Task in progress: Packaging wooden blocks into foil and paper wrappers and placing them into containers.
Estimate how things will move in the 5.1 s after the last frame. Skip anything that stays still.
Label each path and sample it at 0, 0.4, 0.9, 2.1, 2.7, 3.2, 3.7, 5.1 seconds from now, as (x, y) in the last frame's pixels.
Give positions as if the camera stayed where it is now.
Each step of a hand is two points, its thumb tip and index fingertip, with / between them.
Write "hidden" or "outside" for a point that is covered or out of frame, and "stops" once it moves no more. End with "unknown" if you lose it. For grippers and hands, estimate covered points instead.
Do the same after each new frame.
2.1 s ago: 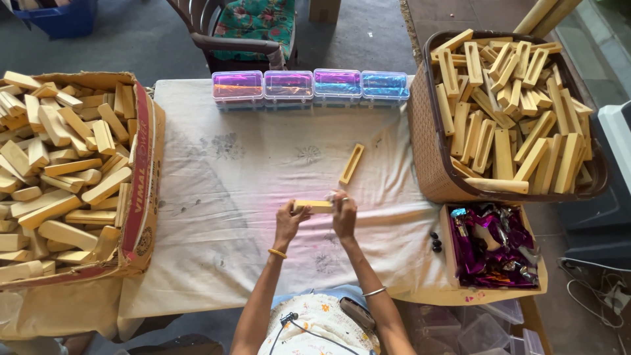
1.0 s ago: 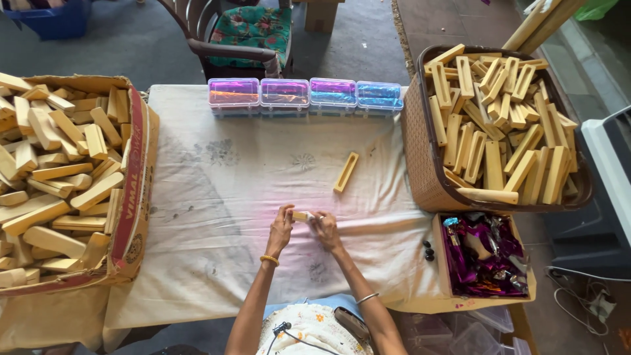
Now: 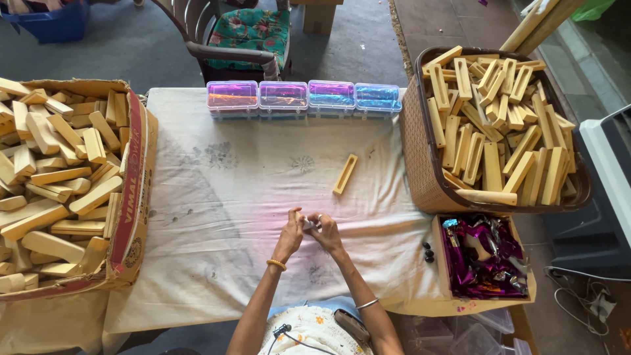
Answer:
slotted wooden block: (304, 223) (308, 227) (307, 224) (301, 223) (298, 219) (297, 222) (290, 222) (309, 220)
small white cloth: (309, 225) (316, 229) (319, 228) (311, 226) (308, 215) (302, 214) (301, 215) (319, 213)
left hand: (301, 215)/(299, 208) (303, 218)/(300, 211) (306, 221)/(296, 217) (296, 215)/(286, 228) (287, 210)/(299, 221) (289, 211)/(299, 226) (278, 212)/(294, 220) (298, 211)/(298, 223)
right hand: (304, 229)/(308, 219) (307, 234)/(314, 224) (308, 229)/(315, 221) (309, 227)/(308, 211) (304, 222)/(302, 206) (309, 216)/(299, 209) (296, 219)/(291, 209) (327, 211)/(318, 216)

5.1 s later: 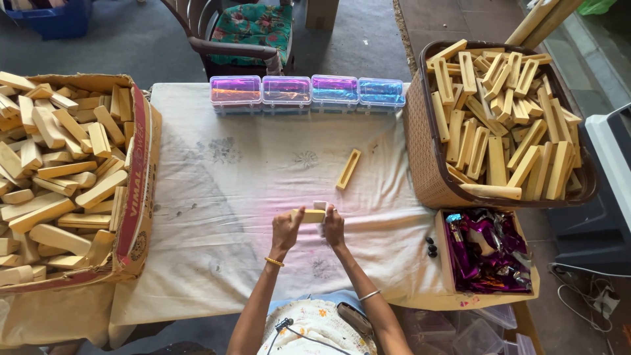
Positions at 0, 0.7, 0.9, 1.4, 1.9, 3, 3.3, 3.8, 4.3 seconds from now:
slotted wooden block: (312, 215) (280, 195) (305, 193) (311, 197) (316, 199) (306, 198) (307, 200) (293, 199) (299, 226)
small white cloth: (321, 208) (301, 218) (305, 215) (313, 213) (325, 199) (309, 214) (309, 216) (304, 215) (303, 208)
left hand: (300, 206)/(300, 218) (285, 207)/(295, 208) (294, 210)/(299, 206) (299, 212)/(306, 214) (305, 213)/(306, 205) (294, 213)/(298, 206) (293, 213)/(298, 208) (281, 206)/(290, 204) (282, 212)/(300, 224)
right hand: (330, 206)/(320, 210) (301, 222)/(300, 213) (306, 216)/(304, 208) (317, 205)/(320, 199) (325, 202)/(327, 196) (307, 208)/(309, 202) (309, 207)/(311, 201) (306, 213)/(309, 208) (305, 216)/(300, 202)

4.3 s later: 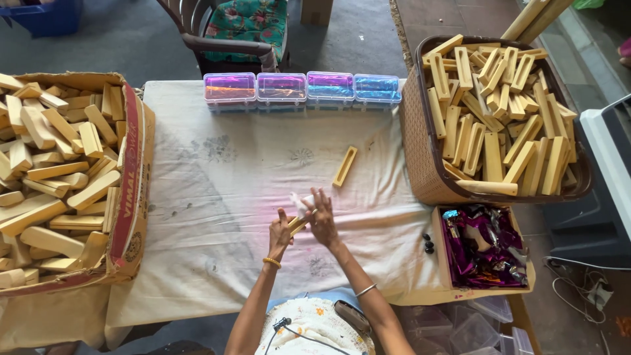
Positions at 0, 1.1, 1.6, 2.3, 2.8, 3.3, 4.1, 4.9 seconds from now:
slotted wooden block: (299, 222) (311, 224) (294, 199) (307, 217) (311, 224) (308, 221) (297, 216) (305, 211)
small white cloth: (303, 204) (320, 201) (314, 200) (316, 192) (324, 203) (320, 207) (316, 210) (314, 215)
left hand: (281, 208)/(299, 220) (303, 221)/(310, 226) (298, 208)/(295, 203) (308, 223)/(307, 218) (310, 230)/(308, 226) (306, 228)/(302, 220) (290, 219)/(285, 211) (296, 212)/(296, 197)
right hand: (305, 211)/(299, 198) (332, 200)/(325, 201) (321, 202)/(309, 202) (316, 203)/(322, 186) (333, 200)/(329, 202) (327, 202)/(324, 206) (320, 207)/(316, 205) (310, 216)/(310, 204)

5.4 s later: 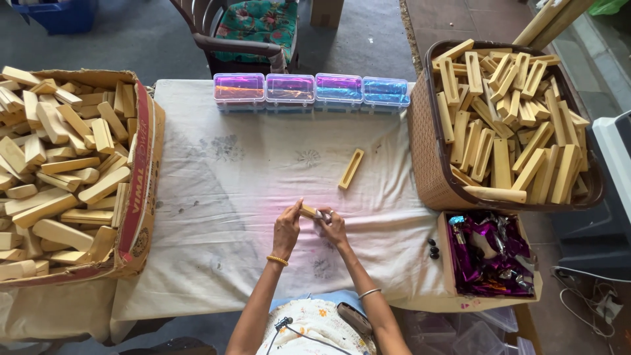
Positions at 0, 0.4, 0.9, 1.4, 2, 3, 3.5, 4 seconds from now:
small white cloth: (320, 217) (306, 210) (315, 212) (322, 218) (309, 212) (320, 222) (314, 207) (293, 212)
left hand: (298, 214)/(302, 195) (301, 213)/(302, 196) (300, 212)/(301, 195) (302, 213)/(304, 195) (298, 215)/(299, 197) (299, 206)/(298, 205) (293, 211)/(281, 198) (296, 215)/(301, 211)
right hand: (316, 217)/(318, 209) (306, 213)/(305, 197) (313, 214)/(312, 204) (315, 217)/(318, 208) (308, 217)/(308, 203) (318, 220)/(320, 208) (316, 210)/(312, 199) (300, 212)/(292, 203)

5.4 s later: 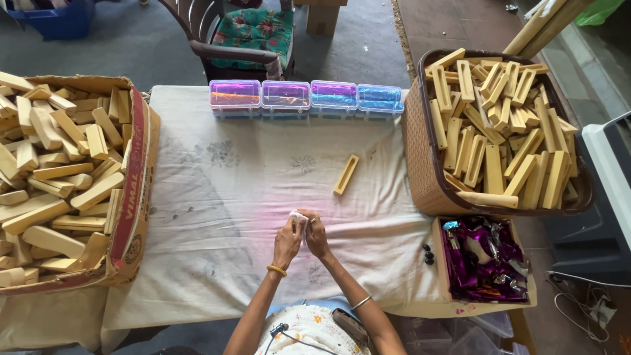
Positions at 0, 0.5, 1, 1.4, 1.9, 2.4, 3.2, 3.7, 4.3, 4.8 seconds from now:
slotted wooden block: (299, 223) (299, 225) (322, 226) (318, 226) (294, 222) (308, 221) (287, 206) (310, 233) stops
small white cloth: (299, 217) (295, 220) (303, 227) (297, 220) (310, 230) (324, 212) (301, 217) (315, 218) (325, 222) (323, 221)
left hand: (303, 219)/(299, 224) (294, 216)/(296, 231) (295, 214)/(304, 225) (290, 207)/(294, 219) (277, 203)/(286, 203) (288, 210)/(295, 209) (278, 212)/(291, 220) (320, 236)/(313, 236) (317, 243)/(318, 243) (310, 239)/(311, 228)
right hand: (306, 219)/(300, 211) (298, 224)/(295, 213) (294, 232)/(304, 218) (290, 224)/(296, 210) (298, 244)/(299, 228) (332, 207)/(322, 217) (300, 223)/(301, 214) (318, 211)/(320, 206) (335, 210)/(330, 219) (332, 212)/(329, 214)

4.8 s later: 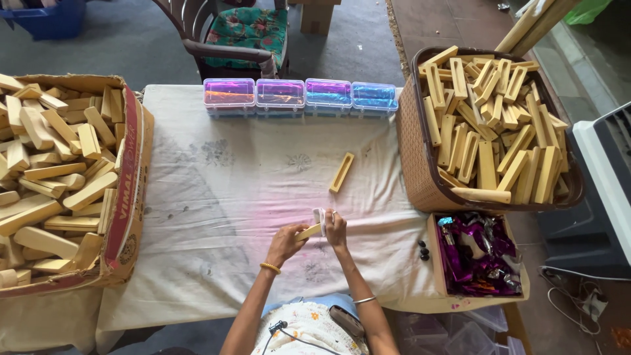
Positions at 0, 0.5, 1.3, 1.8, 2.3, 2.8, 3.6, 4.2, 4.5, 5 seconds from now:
slotted wooden block: (309, 232) (297, 225) (296, 224) (296, 222) (293, 221) (293, 222) (293, 224) (287, 225) (289, 223) (288, 218)
small white cloth: (320, 219) (311, 223) (298, 231) (308, 225) (304, 221) (305, 222) (298, 231) (293, 227) stops
left hand: (307, 237)/(309, 226) (292, 226)/(293, 229) (287, 217)/(289, 224) (287, 216)/(290, 222) (285, 216)/(287, 222) (284, 218)/(286, 224) (283, 220)/(285, 223) (286, 221)/(287, 220) (288, 215)/(287, 219) (286, 212)/(288, 216)
right hand: (329, 210)/(327, 212) (305, 221)/(311, 216) (299, 227)/(297, 219) (308, 224)/(306, 217) (303, 222)/(305, 218) (304, 223)/(303, 218) stops

